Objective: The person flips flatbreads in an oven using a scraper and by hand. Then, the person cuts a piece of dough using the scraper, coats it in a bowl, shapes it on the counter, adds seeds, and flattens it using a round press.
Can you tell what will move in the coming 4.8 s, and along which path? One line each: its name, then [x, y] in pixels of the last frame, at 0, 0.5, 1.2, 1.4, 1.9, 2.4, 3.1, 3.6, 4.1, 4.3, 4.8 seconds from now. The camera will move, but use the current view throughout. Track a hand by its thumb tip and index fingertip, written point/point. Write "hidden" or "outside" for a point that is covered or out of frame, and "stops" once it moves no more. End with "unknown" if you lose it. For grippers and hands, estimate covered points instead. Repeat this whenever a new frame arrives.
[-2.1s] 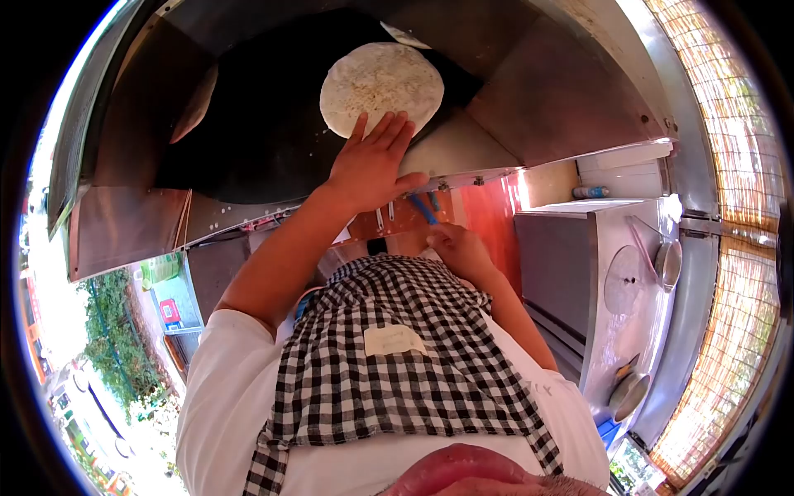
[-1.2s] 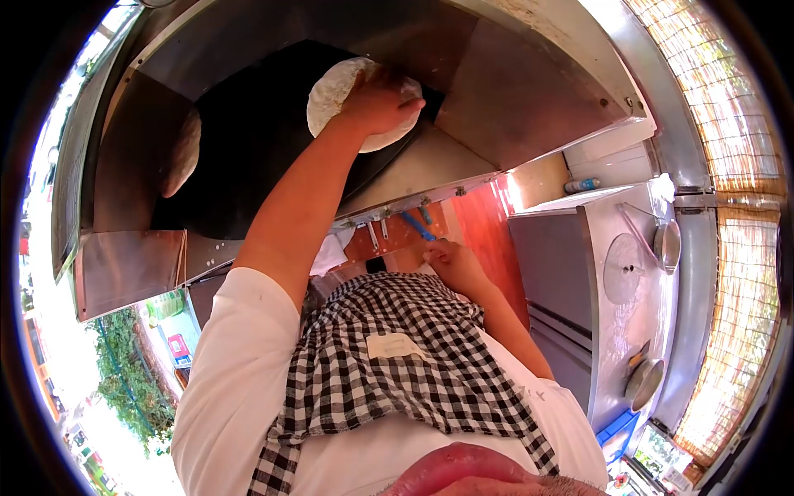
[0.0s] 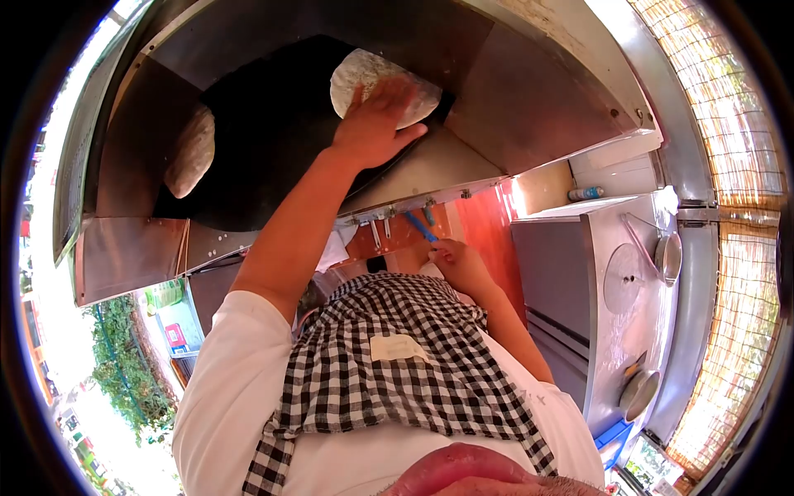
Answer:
round pale flatbread: [383, 89] [386, 84] [381, 74] [381, 75] [390, 74] [376, 52] stops
large oval flatbread: [190, 151] [190, 151] [190, 151] [190, 151] [190, 151] [190, 151] [190, 151] [190, 151] [190, 151] [190, 151] [199, 200]
left hand: [421, 130]/[409, 86] [410, 140]/[398, 96] [444, 124]/[434, 82] [448, 127]/[441, 86] [392, 96]/[372, 63] [364, 114]/[348, 79] [299, 239]/[278, 213] [318, 281]/[294, 261] [259, 280]/[237, 262] [235, 286]/[215, 271] [200, 297]/[184, 284]
right hand: [434, 256]/[437, 246] [431, 263]/[436, 254] [430, 266]/[433, 259] [428, 267]/[432, 259] [428, 265]/[432, 259] [439, 260]/[442, 251] [445, 258]/[448, 246] [476, 268]/[476, 255] [405, 236]/[404, 220] [334, 219]/[334, 202] [245, 147]/[254, 131]

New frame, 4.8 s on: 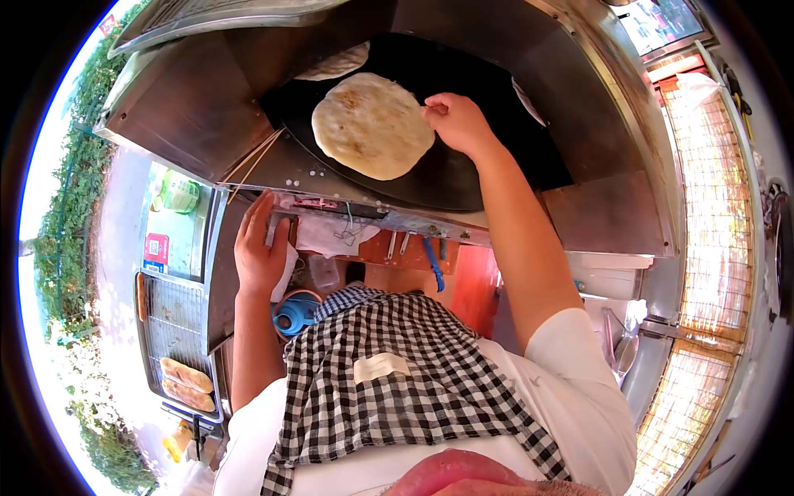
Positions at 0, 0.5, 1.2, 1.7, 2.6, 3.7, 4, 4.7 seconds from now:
large oval flatbread: [372, 125] [382, 132] [395, 131] [407, 134] [454, 155] stops
left hand: [280, 220]/[271, 196] [264, 214]/[254, 191] [284, 197]/[278, 174] [314, 194]/[308, 168] [411, 181]/[416, 159] [529, 303]/[542, 291] [517, 311]/[528, 298] [432, 318]/[426, 302]
right hand: [422, 113]/[428, 105] [407, 101]/[420, 100] [401, 94]/[412, 93] [423, 88]/[437, 90] [572, 256]/[560, 267] [559, 410]/[547, 412] [563, 425]/[557, 424] [570, 423]/[569, 430]

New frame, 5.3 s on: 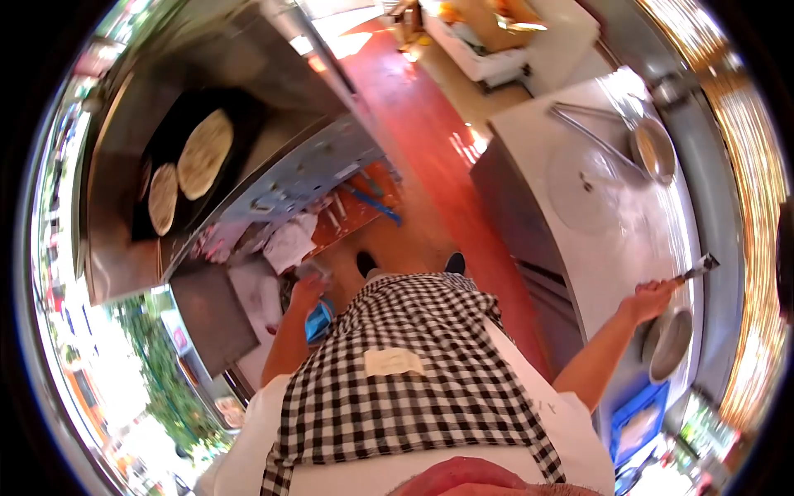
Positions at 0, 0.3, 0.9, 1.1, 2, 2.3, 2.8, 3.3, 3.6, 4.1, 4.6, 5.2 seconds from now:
large oval flatbread: [205, 154] [205, 154] [205, 154] [205, 154] [205, 154] [207, 126] [213, 117] [205, 112] [198, 110] [202, 106] [155, 117] [155, 117]
metal scraper with wooden handle: [696, 269] [491, 188] [233, 148] [228, 146] [196, 174] [237, 164] [280, 159] [285, 157] [284, 158] [271, 171] [265, 176] [267, 182]
left hand: [321, 282]/[319, 278] [292, 280]/[293, 272] [265, 307]/[268, 307] [290, 323]/[296, 323] [178, 247]/[178, 238] [211, 133]/[199, 119] [207, 128]/[213, 108] [231, 112]/[231, 90] [209, 123]/[205, 114] [205, 112]/[204, 103] [194, 123]/[198, 119] [232, 120]/[233, 116]
right hand: [673, 282]/[660, 280] [481, 207]/[485, 201] [242, 157]/[246, 135] [238, 149]/[240, 131] [202, 181]/[208, 160] [245, 184]/[260, 164] [297, 185]/[306, 162] [303, 177]/[313, 156] [300, 179]/[312, 157] [288, 191]/[298, 169] [284, 196]/[289, 174] [286, 201]/[292, 181]

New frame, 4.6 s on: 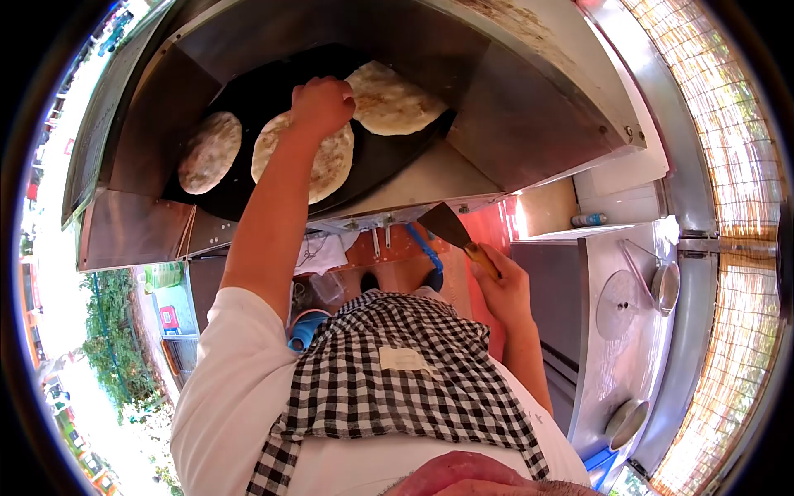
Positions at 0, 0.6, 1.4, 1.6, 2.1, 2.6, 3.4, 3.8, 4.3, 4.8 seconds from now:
round browned flatbread: [303, 156] [303, 156] [303, 156] [303, 156] [319, 146] [340, 135] [368, 123] [382, 115] [383, 92] [383, 92]
round browned flatbread: [210, 153] [210, 153] [210, 153] [210, 153] [210, 153] [210, 153] [210, 153] [210, 153] [256, 172] [250, 181]
metal scraper with wooden handle: [459, 237] [456, 242] [442, 208] [424, 190] [369, 148] [393, 170] [390, 196] [405, 201] [384, 197] [309, 170]
left hand: [347, 104]/[349, 99] [416, 140]/[406, 130] [252, 199]/[247, 185] [258, 208]/[251, 193] [289, 174]/[283, 155] [286, 161]/[281, 146] [369, 119]/[360, 112] [368, 115]/[361, 100] [245, 185]/[237, 172] [212, 216]/[204, 207]
right hand: [474, 266]/[481, 246] [473, 271]/[478, 252] [464, 237]/[470, 213] [447, 210]/[450, 187] [379, 166]/[386, 143] [409, 191]/[415, 168] [405, 221]/[412, 195] [421, 228]/[431, 202] [408, 224]/[411, 196] [326, 182]/[329, 157]

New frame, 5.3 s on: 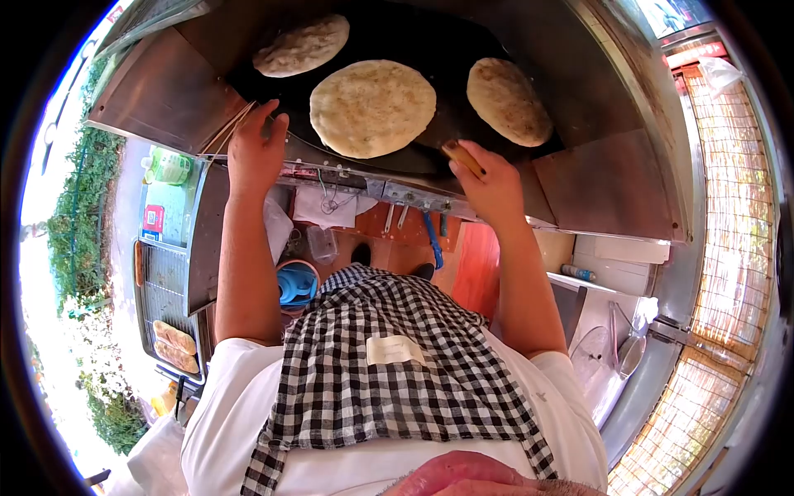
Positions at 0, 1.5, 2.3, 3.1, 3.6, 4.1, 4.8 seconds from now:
round browned flatbread: [372, 108] [463, 123] [489, 126] [511, 103] stops
round browned flatbread: [301, 46] [301, 46] [301, 46] [301, 46] [301, 46] [334, 79] [344, 83]
metal scraper with wooden handle: [440, 144] [514, 231] [526, 224] [514, 217] [439, 141] [384, 66] [449, 129]
left hand: [284, 117]/[275, 101] [478, 133]/[489, 107] [466, 109]/[460, 85] [411, 139]/[409, 118] [258, 133]/[254, 116] [221, 156]/[216, 139] [337, 89]/[334, 68]
right hand: [453, 165]/[461, 143] [516, 268]/[530, 251] [529, 259]/[541, 243] [524, 253]/[534, 232] [454, 165]/[464, 144] [391, 78]/[401, 61] [462, 153]/[475, 136]

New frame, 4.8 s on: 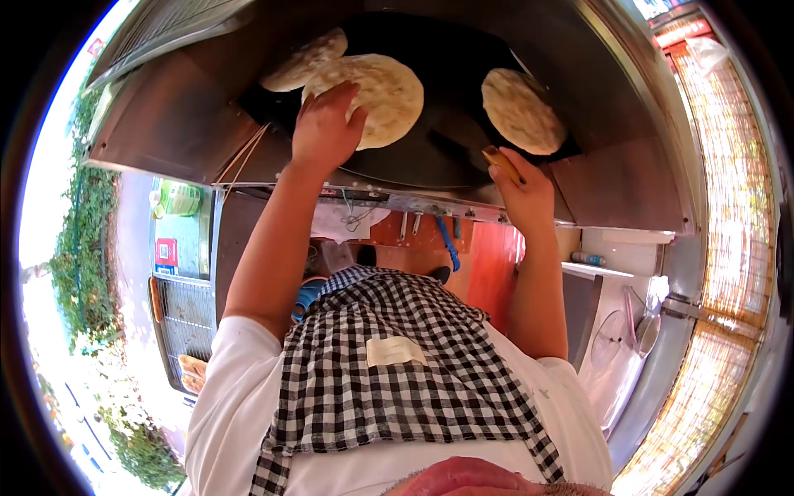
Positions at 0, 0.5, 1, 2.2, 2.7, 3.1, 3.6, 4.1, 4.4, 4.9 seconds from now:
round browned flatbread: [363, 100] [423, 116] [458, 131] [497, 136] [508, 122] stops
round dimpled flatbread: [305, 61] [305, 61] [305, 61] [305, 61] [305, 61] [305, 61] [305, 61] [305, 61] [305, 61] [339, 105]
metal scraper with wooden handle: [479, 145] [541, 204] [550, 214] [552, 221] [551, 220] [516, 188] [449, 156] [413, 115] [401, 94] [402, 73]
left hand: [363, 109]/[356, 87] [465, 127]/[455, 113] [462, 137]/[460, 113] [473, 160]/[467, 134] [467, 168]/[474, 153] [379, 172]/[376, 169] [292, 198]/[288, 204] [292, 198]/[291, 198] [299, 200]/[297, 199] [297, 206]/[295, 206]
right hand: [494, 168]/[503, 149] [549, 236]/[559, 221] [557, 242]/[566, 227] [557, 253]/[567, 238] [556, 253]/[567, 237] [531, 224]/[540, 203] [468, 179]/[475, 153] [427, 133]/[433, 113] [413, 107]/[419, 90] [412, 88]/[420, 69]

